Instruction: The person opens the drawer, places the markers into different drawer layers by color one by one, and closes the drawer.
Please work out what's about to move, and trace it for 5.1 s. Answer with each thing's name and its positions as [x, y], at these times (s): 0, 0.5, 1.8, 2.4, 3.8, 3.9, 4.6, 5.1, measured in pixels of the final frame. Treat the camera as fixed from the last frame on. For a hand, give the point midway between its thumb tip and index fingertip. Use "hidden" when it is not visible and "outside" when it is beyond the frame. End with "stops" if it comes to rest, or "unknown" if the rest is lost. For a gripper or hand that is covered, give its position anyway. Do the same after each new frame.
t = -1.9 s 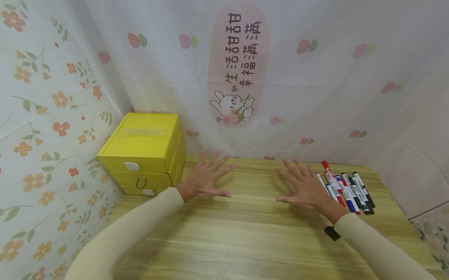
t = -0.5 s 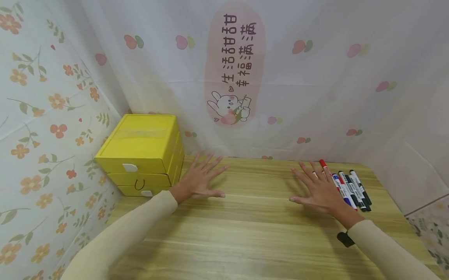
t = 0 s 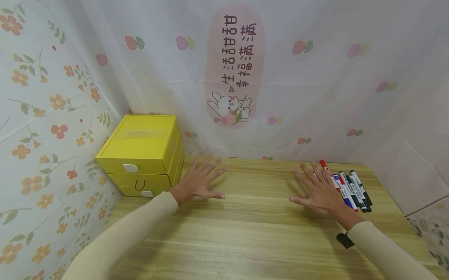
left hand: [228, 182] [230, 182] [207, 172] [101, 153] [106, 154] stops
right hand: [295, 185] [290, 184] [244, 167] [223, 161] [176, 160] [174, 161] [168, 166] [167, 168]

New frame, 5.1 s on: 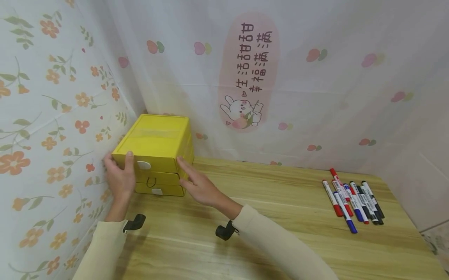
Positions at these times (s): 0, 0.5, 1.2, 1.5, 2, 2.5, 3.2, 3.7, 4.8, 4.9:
yellow plastic drawer cabinet: [156, 152] [157, 153] [159, 153] [161, 154] [165, 154] [170, 155] [177, 155] [182, 156] [197, 157] [199, 157]
yellow drawer with white handle: [145, 164] [147, 164] [150, 165] [153, 166] [158, 166] [164, 167] [171, 167] [178, 168] [194, 170] [196, 170]
left hand: [123, 152] [124, 153] [128, 153] [131, 154] [136, 154] [141, 155] [149, 156] [156, 156] [174, 159] [176, 160]
right hand: [179, 168] [181, 168] [185, 170] [188, 170] [193, 171] [199, 170] [207, 171] [214, 171] [231, 174] [233, 174]

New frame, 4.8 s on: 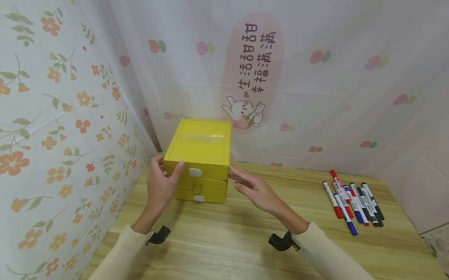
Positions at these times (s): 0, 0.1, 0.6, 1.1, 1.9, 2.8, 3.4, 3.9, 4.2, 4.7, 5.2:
yellow plastic drawer cabinet: [199, 158] [201, 158] [210, 159] [220, 160] [235, 162] [249, 163] [257, 163] [264, 164] [268, 163] stops
yellow drawer with white handle: [196, 171] [198, 171] [207, 172] [217, 174] [233, 175] [248, 176] [257, 176] [265, 176] [268, 176] stops
left hand: [175, 160] [177, 160] [187, 162] [197, 164] [213, 165] [227, 168] [236, 168] [243, 169] [247, 170] [250, 169] [246, 168]
right hand: [233, 175] [235, 175] [245, 177] [255, 178] [273, 180] [288, 180] [299, 179] [306, 179] [310, 179] stops

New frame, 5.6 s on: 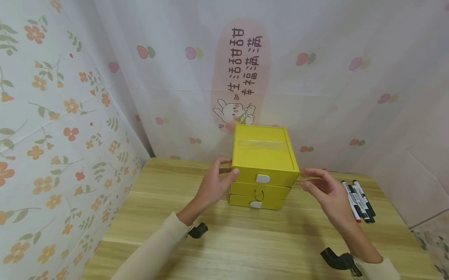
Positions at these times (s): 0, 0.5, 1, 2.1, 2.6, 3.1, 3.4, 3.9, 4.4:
right hand: [306, 178] [293, 180] [280, 179] [272, 179] [270, 178] [270, 178] [271, 180] [272, 184] [272, 188]

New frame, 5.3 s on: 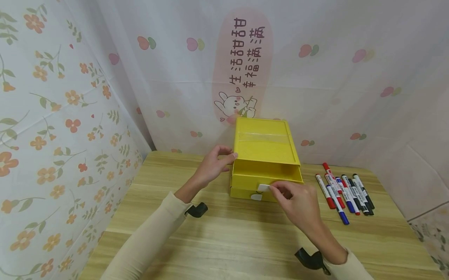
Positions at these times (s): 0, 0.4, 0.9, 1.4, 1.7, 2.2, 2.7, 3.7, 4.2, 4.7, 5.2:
yellow drawer with white handle: [266, 179] [266, 180] [267, 181] [267, 183] [267, 184] [267, 187] [267, 190] stops
right hand: [274, 189] [274, 193] [274, 197] [274, 200] [274, 203] [274, 209] [275, 216] [286, 212] [322, 182] [332, 179] [334, 187]

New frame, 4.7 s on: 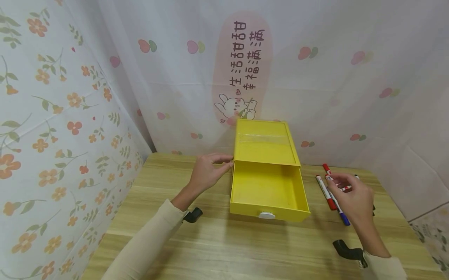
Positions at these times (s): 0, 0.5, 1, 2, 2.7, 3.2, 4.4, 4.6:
white marker with red cap: [326, 192] [326, 192] [326, 192] [324, 192] [323, 191] [323, 188] [321, 182] [321, 181]
right hand: [333, 180] [334, 188] [334, 195] [333, 200] [330, 202] [333, 198] [332, 189] [332, 189]

